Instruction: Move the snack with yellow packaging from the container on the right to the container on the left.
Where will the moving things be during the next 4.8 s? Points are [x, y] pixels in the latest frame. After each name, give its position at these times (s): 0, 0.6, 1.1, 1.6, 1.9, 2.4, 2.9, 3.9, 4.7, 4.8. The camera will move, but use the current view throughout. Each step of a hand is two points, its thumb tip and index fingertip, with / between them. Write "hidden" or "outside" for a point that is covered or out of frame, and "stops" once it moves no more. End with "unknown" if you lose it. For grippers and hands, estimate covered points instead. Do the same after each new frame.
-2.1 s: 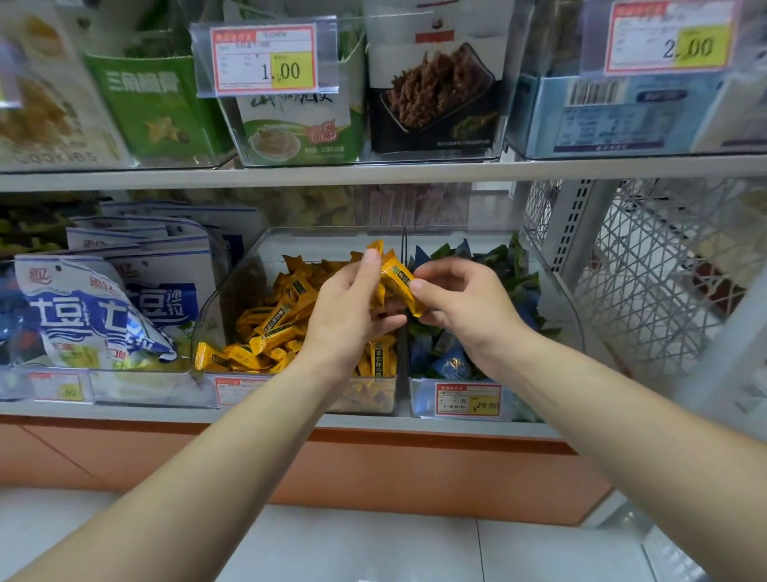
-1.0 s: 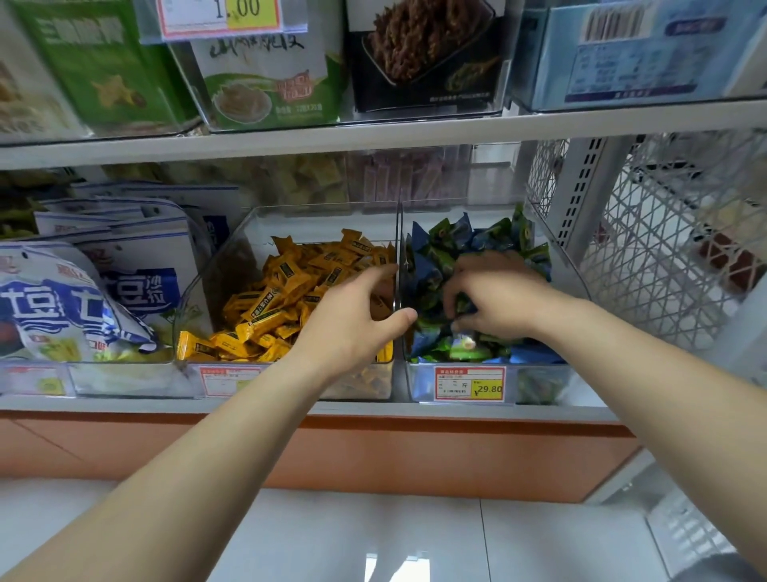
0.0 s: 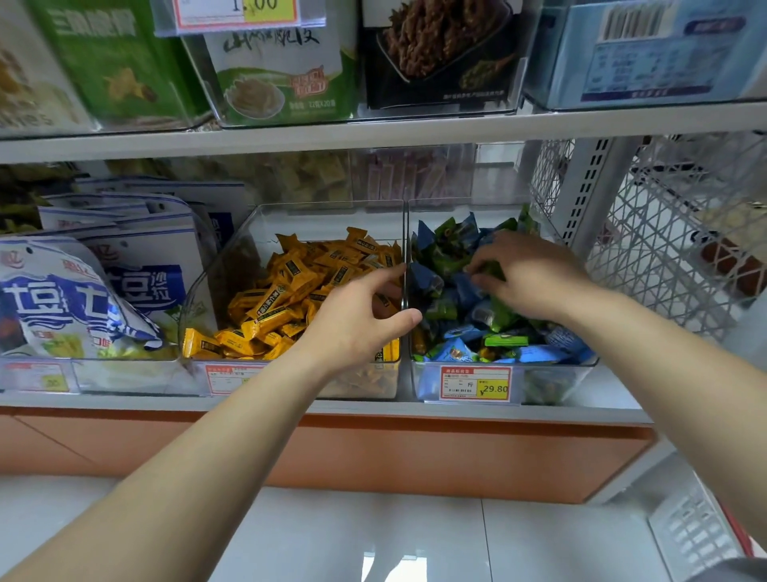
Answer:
left hand: [418, 308]/[407, 256] [416, 309]/[408, 258] [413, 312]/[403, 257] [412, 314]/[404, 258] [412, 316]/[405, 259] [428, 295]/[413, 247] [354, 230]/[345, 225] [429, 311]/[417, 299] [480, 310]/[439, 319] [489, 304]/[451, 310]
right hand: [472, 274]/[469, 271] [429, 321]/[428, 333] [420, 335]/[410, 320] [415, 342]/[410, 314] [409, 344]/[407, 319] [444, 266]/[451, 255] [507, 275]/[507, 249] [534, 322]/[551, 244] stops

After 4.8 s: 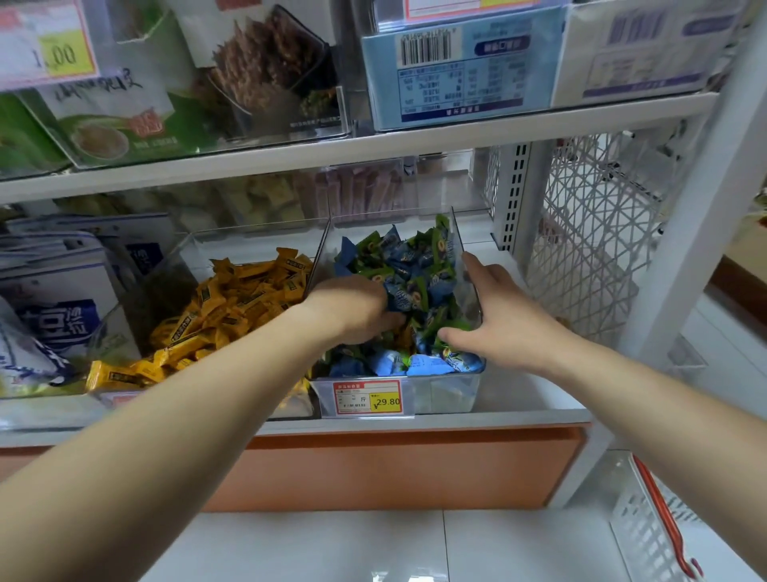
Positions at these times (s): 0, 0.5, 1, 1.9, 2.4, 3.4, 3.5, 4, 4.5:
bunch of yellow snack packets: [400, 340] [400, 340] [392, 314] [377, 269] [413, 269] [489, 279] stops
left hand: [403, 315]/[364, 324] [392, 320]/[407, 314] [428, 344]/[413, 304] [389, 283]/[389, 270] [418, 291]/[409, 256] [477, 350]/[466, 343] [460, 335]/[453, 330] [397, 286]/[398, 265] [378, 287]/[396, 242]
right hand: [433, 329]/[451, 251] [433, 331]/[452, 248] [435, 329]/[456, 247] [410, 267]/[411, 230] [410, 277]/[409, 254] [464, 257]/[473, 248] [469, 253]/[475, 239] [459, 267]/[464, 251] [461, 269]/[464, 251]

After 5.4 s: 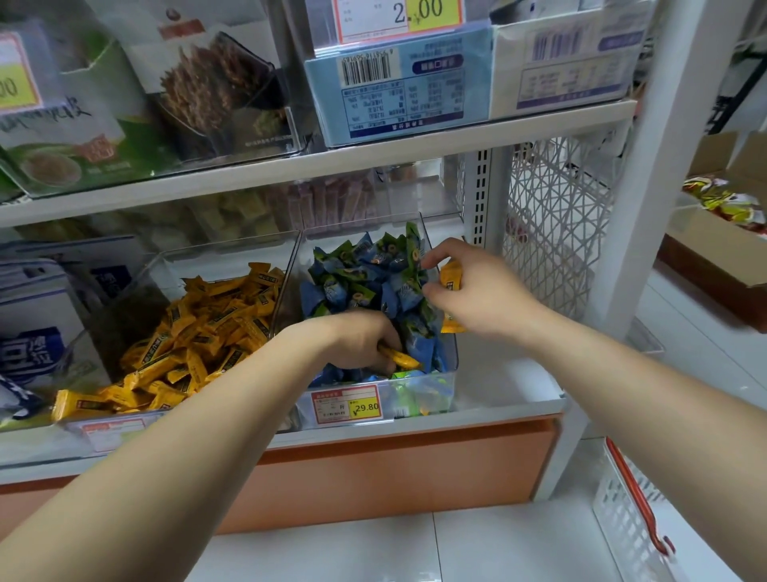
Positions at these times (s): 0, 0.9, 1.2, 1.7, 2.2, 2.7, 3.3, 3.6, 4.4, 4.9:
bunch of yellow snack packets: [452, 292] [468, 284] [456, 298] [456, 301] [452, 302] [452, 309] [436, 289] [332, 291] hidden hidden
yellow snack packet: hidden hidden hidden [428, 406] [428, 406] [428, 406] [376, 325] [279, 299] hidden hidden
left hand: [395, 365]/[393, 366] [431, 408]/[444, 365] [416, 399]/[401, 371] [397, 357]/[380, 334] [435, 387]/[423, 377] [430, 424]/[417, 382] [395, 335]/[390, 328] [299, 288]/[309, 286] [206, 312]/[200, 275] [289, 352]/[270, 299]
right hand: [424, 284]/[423, 268] [439, 253]/[443, 254] [423, 276]/[427, 270] [423, 279]/[426, 273] [419, 280]/[423, 273] [416, 289]/[421, 281] [403, 260]/[407, 257] [300, 246]/[304, 257] [235, 289]/[231, 287] [327, 351]/[314, 349]

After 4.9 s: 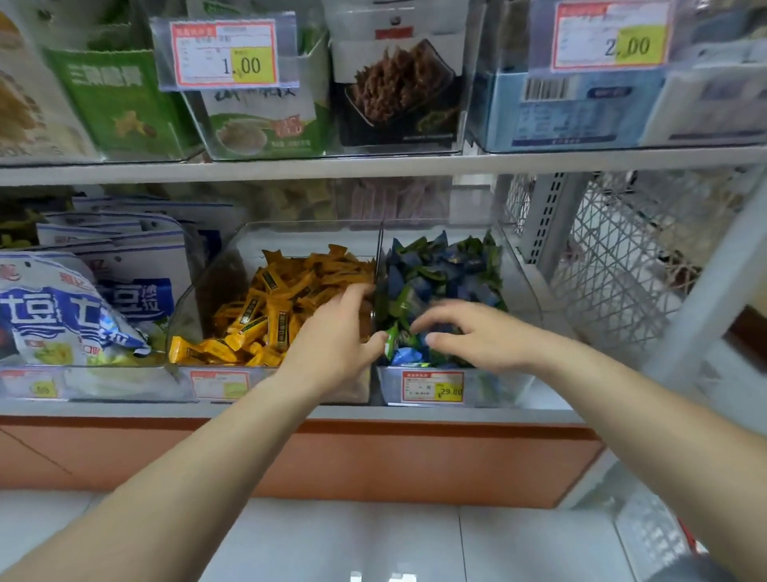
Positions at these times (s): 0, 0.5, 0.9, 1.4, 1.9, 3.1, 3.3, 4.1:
yellow snack packet: hidden hidden hidden [465, 362] [466, 319] hidden hidden hidden
left hand: [387, 331]/[373, 280] [387, 331]/[375, 284] [429, 338]/[429, 309] [459, 398]/[447, 368] [468, 363]/[447, 308] [508, 360]/[516, 347] [462, 351]/[476, 357] [504, 334]/[478, 348]
right hand: [424, 335]/[407, 332] [450, 333]/[435, 323] [462, 338]/[452, 338] [465, 367]/[455, 355] [466, 307]/[470, 306] [525, 298]/[522, 278] stops

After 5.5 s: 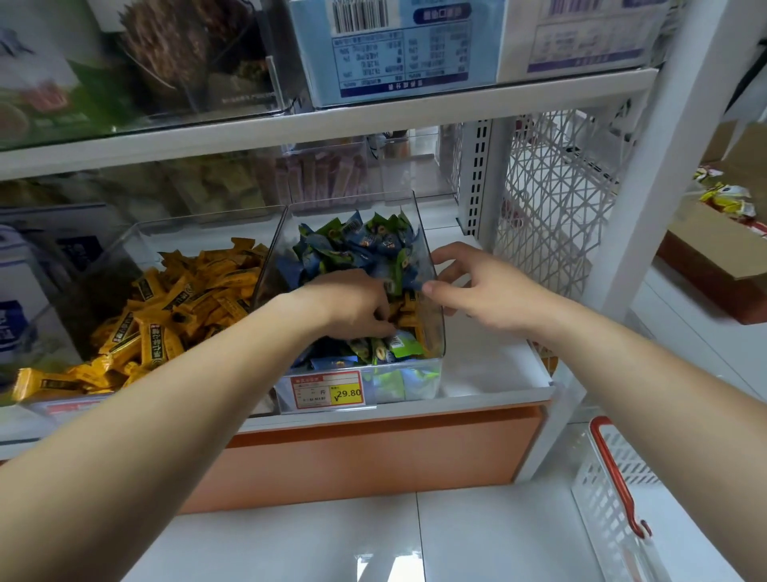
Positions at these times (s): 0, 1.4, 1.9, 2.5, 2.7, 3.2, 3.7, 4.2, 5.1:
bunch of yellow snack packets: [407, 314] [420, 318] [375, 251] [327, 261] [326, 264] [340, 267] [367, 252] [316, 249] hidden
left hand: [396, 327]/[373, 331] [434, 351]/[440, 323] [400, 269]/[392, 250] [349, 237]/[350, 238] [344, 242]/[350, 239] [339, 245]/[355, 249] [372, 269]/[360, 239] [325, 235]/[326, 223] [191, 263]/[164, 224]
right hand: [421, 280]/[427, 257] [419, 283]/[425, 259] [417, 262]/[425, 225] [355, 290]/[363, 244] [316, 296]/[338, 219] [325, 306]/[325, 233] [358, 268]/[348, 229] [326, 258]/[322, 214] [241, 269]/[237, 253]

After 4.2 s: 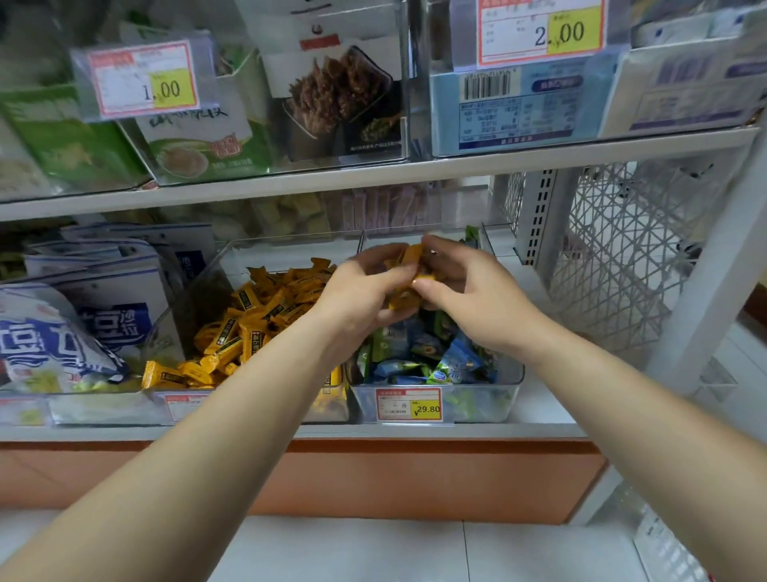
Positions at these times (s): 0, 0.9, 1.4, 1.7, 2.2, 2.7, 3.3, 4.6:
bunch of yellow snack packets: hidden hidden hidden hidden [492, 367] [478, 360] [485, 356] [481, 273]
left hand: [415, 262]/[413, 250] [288, 279]/[266, 244] [481, 329]/[488, 318] [484, 371]/[487, 363] [489, 354]/[473, 366] [474, 382]/[479, 344] [496, 383]/[494, 348] [467, 297]/[472, 263]
right hand: [416, 282]/[411, 242] [339, 287]/[333, 273] [497, 300]/[504, 267] [497, 303]/[495, 279] [496, 304]/[495, 280] [498, 304]/[498, 277] [495, 304]/[499, 279] [486, 274]/[484, 267]

